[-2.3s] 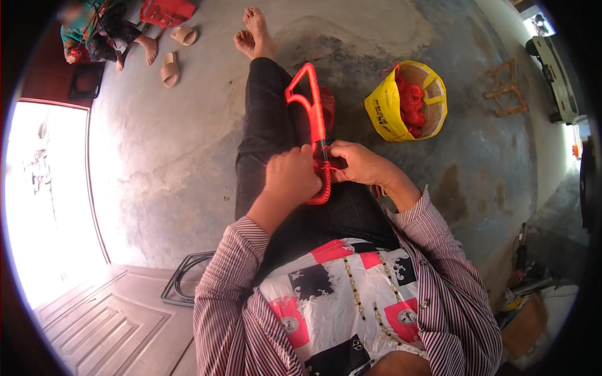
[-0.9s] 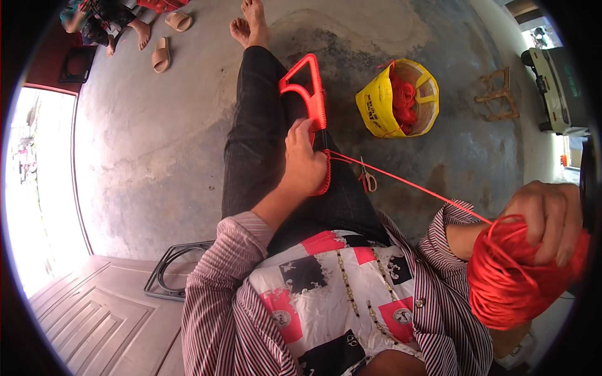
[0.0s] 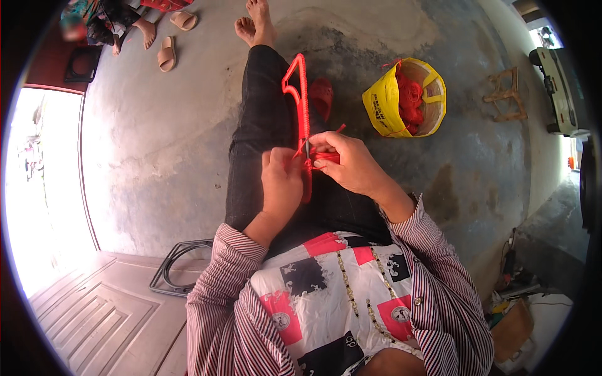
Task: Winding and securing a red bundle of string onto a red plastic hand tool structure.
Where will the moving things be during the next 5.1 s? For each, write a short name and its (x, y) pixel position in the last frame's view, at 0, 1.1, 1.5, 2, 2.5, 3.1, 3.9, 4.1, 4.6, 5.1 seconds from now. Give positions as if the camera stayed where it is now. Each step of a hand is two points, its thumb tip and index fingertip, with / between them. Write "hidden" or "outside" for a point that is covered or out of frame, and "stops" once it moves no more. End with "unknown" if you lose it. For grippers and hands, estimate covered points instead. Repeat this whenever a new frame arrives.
red cord-wrapped frame: (304, 127) (315, 122) (314, 119) (317, 124) (315, 126) (313, 126) (317, 124) (315, 125) (318, 130) (320, 128)
red string bundle: (326, 158) (317, 153) (309, 152) (419, 111) (477, 177) (349, 170) (337, 147) (399, 134) (369, 165) (380, 181)
left hand: (296, 154)/(293, 153) (285, 139)/(291, 135) (284, 138)/(284, 138) (308, 140)/(307, 142) (317, 142)/(317, 132) (354, 179)/(358, 158) (306, 155)/(303, 138) (306, 141)/(309, 128) (315, 160)/(322, 143) (319, 155)/(319, 139)
right hand: (318, 161)/(314, 149) (344, 130)/(339, 123) (316, 156)/(316, 128) (465, 106)/(438, 86) (504, 158)/(487, 152) (384, 164)/(348, 143) (350, 156)/(350, 133) (428, 143)/(419, 120) (382, 158)/(364, 141) (383, 185)/(366, 178)

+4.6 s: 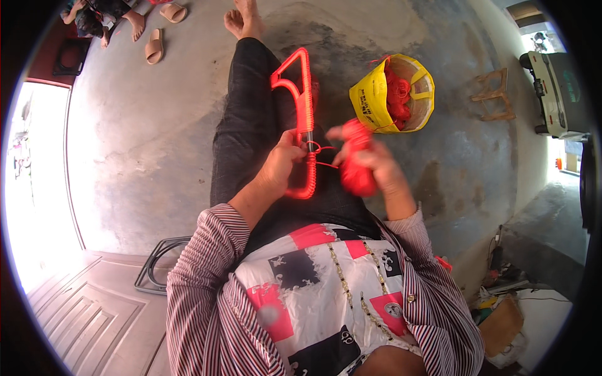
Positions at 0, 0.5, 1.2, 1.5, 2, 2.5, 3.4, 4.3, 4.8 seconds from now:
red cord-wrapped frame: (305, 122) (307, 121) (293, 119) (297, 109) (305, 119) (301, 117) (303, 119) stops
red string bundle: (357, 158) (371, 172) (303, 154) (276, 116) (493, 136) (456, 164) (308, 153) (373, 159) (363, 176)
left hand: (302, 152)/(309, 136) (306, 148)/(306, 132) (276, 142)/(279, 144) (298, 142)/(299, 137) (298, 125)/(298, 121) (306, 136)/(298, 122) (289, 166)/(295, 146) (302, 151)/(310, 132) (305, 144)/(310, 131)
right hand: (371, 150)/(353, 134) (374, 175)/(355, 170) (303, 160)/(304, 146) (304, 165)/(305, 128) (511, 131)/(502, 115) (469, 156)/(454, 143) (316, 166)/(311, 146) (387, 145)/(366, 131) (357, 169)/(349, 163)

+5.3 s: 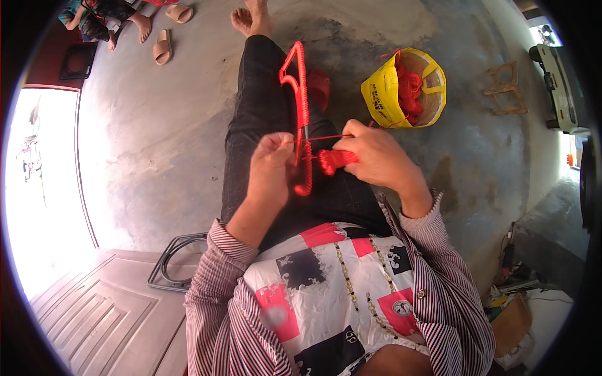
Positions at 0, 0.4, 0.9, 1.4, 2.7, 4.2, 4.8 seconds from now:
red cord-wrapped frame: (302, 118) (298, 119) (304, 111) (314, 100) (317, 115) (316, 118) (312, 99)
red string bundle: (339, 160) (314, 152) (315, 148) (332, 114) (260, 123) (349, 164) (404, 202)
left hand: (291, 135)/(291, 131) (288, 144)/(294, 147) (297, 150)/(298, 142) (282, 119)/(287, 123) (271, 121)/(277, 107) (313, 146)/(322, 129) (326, 140)/(322, 116)
right hand: (345, 171)/(337, 150) (311, 159)/(309, 143) (315, 146)/(307, 123) (356, 113)/(358, 91) (381, 156)/(334, 162) (351, 151)/(345, 140) (433, 214)/(394, 180)

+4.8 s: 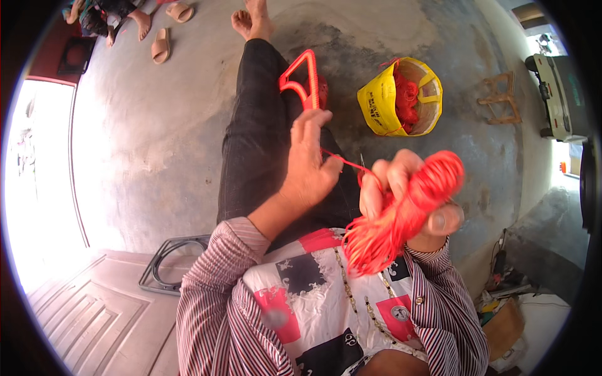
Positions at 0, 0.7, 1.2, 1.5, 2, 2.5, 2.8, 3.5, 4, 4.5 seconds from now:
red cord-wrapped frame: (311, 105) (296, 123) (298, 125) (309, 125) stops
red string bundle: (404, 211) (326, 175) (312, 168) (291, 161) (366, 142) (372, 154) (354, 158) (384, 161) (356, 167) (376, 164)
left hand: (324, 147)/(321, 123) (289, 146)/(290, 153) (288, 149)/(284, 153) (295, 156)/(293, 156) (285, 137)/(290, 139) (299, 145)/(300, 123) (307, 146)/(317, 129) (308, 145)/(315, 131) (307, 144)/(315, 129) (311, 140)/(309, 131)
right hand: (432, 223)/(395, 190) (306, 170)/(305, 147) (309, 163)/(308, 141) (302, 164)/(299, 131) (392, 137)/(378, 111) (370, 138)/(361, 120) (343, 150)/(338, 143) (374, 149)/(374, 143) (342, 159)/(341, 157) (372, 144)/(359, 143)

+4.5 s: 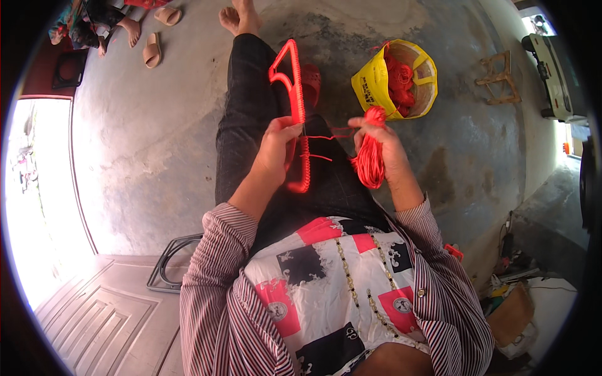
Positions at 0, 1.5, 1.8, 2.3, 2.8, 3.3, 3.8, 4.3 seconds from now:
red cord-wrapped frame: (298, 114) (302, 114) (303, 115) (307, 115) (299, 98) (293, 114) (295, 109) (301, 114)
red string bundle: (371, 149) (369, 112) (468, 132) (380, 151) (450, 183) (322, 156) (275, 141) (443, 112)
left hand: (302, 129)/(300, 120) (298, 127)/(305, 118) (302, 136)/(310, 122) (303, 134)/(311, 121) (319, 129)/(318, 114) (287, 142)/(285, 149) (281, 140)/(269, 128) (284, 114)/(289, 108)
right hand: (364, 128)/(352, 128) (402, 118)/(401, 89) (489, 144)/(477, 114) (369, 153)/(356, 147) (457, 192)/(427, 164) (311, 161)/(303, 135) (307, 151)/(307, 116) (468, 95)/(456, 86)

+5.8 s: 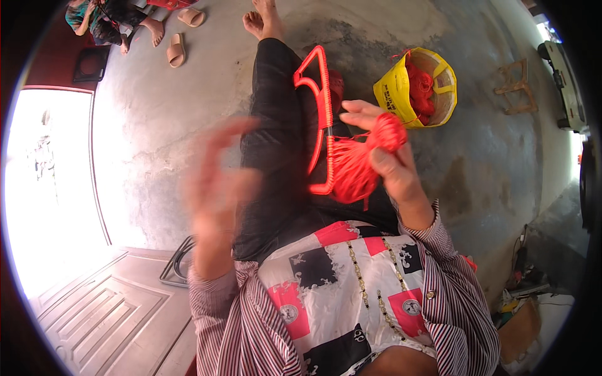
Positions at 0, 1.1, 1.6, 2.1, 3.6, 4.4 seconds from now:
red string bundle: (365, 158) (342, 147) (393, 121) (488, 123) (376, 162) (303, 155)
left hand: (236, 187)/(220, 129) (319, 152)/(321, 137) (327, 135)/(336, 123) (330, 139)/(336, 126) (305, 126)/(300, 124) (288, 125)/(285, 123)
right hand: (376, 153)/(358, 115) (353, 158)/(351, 137) (423, 119)/(413, 94) (513, 99)/(489, 70) (385, 167)/(376, 146) (320, 164)/(328, 129)

